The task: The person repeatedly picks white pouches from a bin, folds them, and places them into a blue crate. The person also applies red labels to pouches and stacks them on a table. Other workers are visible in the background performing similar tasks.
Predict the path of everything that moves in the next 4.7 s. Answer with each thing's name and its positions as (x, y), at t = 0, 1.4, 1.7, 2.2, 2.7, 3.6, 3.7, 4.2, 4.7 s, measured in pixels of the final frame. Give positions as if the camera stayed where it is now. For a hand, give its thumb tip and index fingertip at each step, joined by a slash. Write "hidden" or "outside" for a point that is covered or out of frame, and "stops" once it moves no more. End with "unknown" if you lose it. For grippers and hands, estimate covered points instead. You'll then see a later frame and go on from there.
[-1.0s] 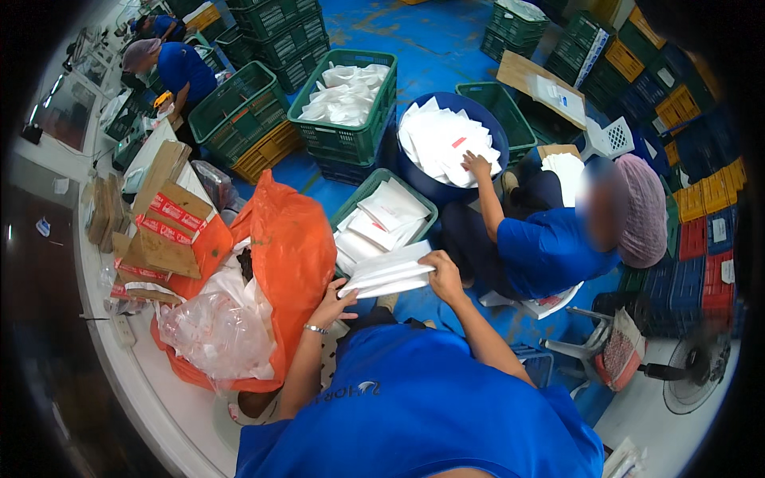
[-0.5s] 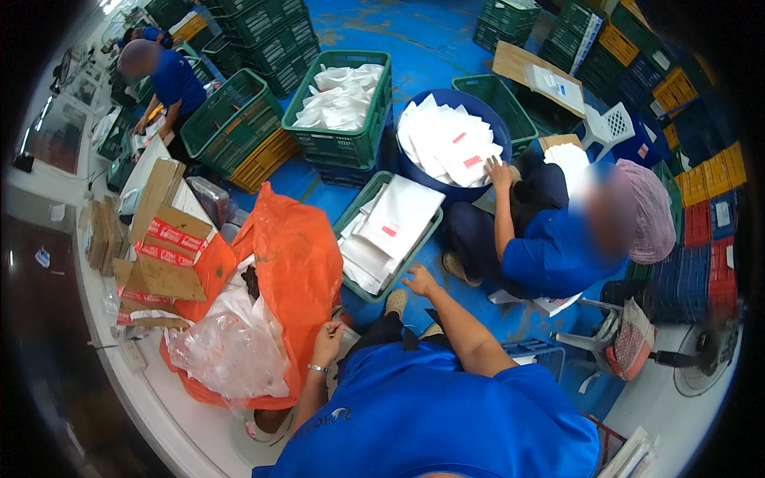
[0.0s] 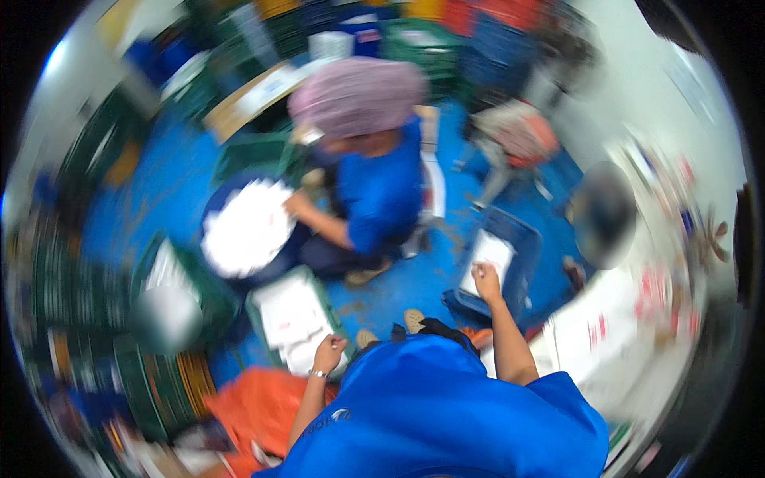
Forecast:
white pouch with red label: (591, 326) (467, 306) (447, 310) (393, 311) (331, 325) (346, 344) (348, 340) (327, 340) (327, 331)
left hand: (347, 341)/(339, 339) (440, 313)/(441, 287) (414, 308)/(410, 290) (368, 320)/(364, 315) (301, 345)/(300, 337) (313, 376)/(324, 363) (319, 373)/(323, 366) (312, 374)/(303, 380) (319, 370)/(308, 376)
right hand: (474, 273)/(475, 269) (441, 290)/(444, 290) (418, 293)/(424, 292) (427, 311)/(424, 306) (373, 297)/(357, 297) (359, 299)/(352, 295) (363, 309)/(355, 300) (357, 318)/(349, 305) (343, 297)/(337, 294)

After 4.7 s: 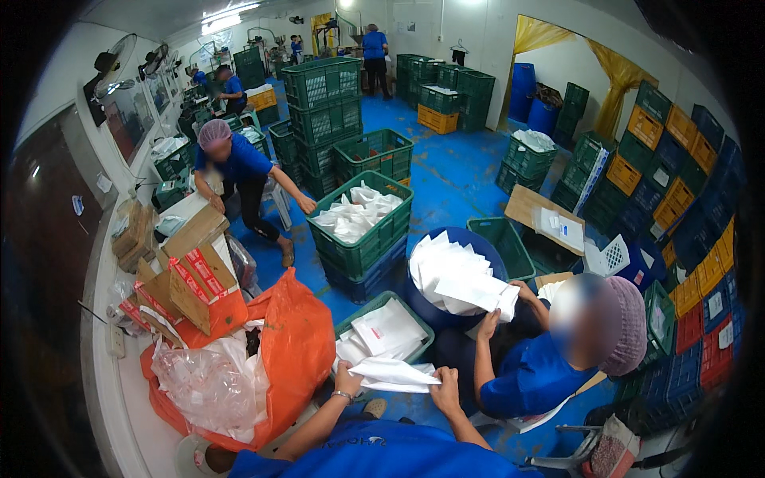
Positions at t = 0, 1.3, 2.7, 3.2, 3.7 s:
white pouch with red label: (396, 375) (395, 343) (385, 368) (378, 350) (385, 330)
left hand: (359, 377)/(350, 368) (338, 292)/(362, 287) (343, 368)/(342, 364) (334, 364)/(327, 356) (303, 409)/(300, 408)
right hand: (437, 381)/(438, 376) (452, 364)/(424, 353) (432, 380)/(429, 371) (414, 351)/(410, 343) (377, 377)/(377, 369)

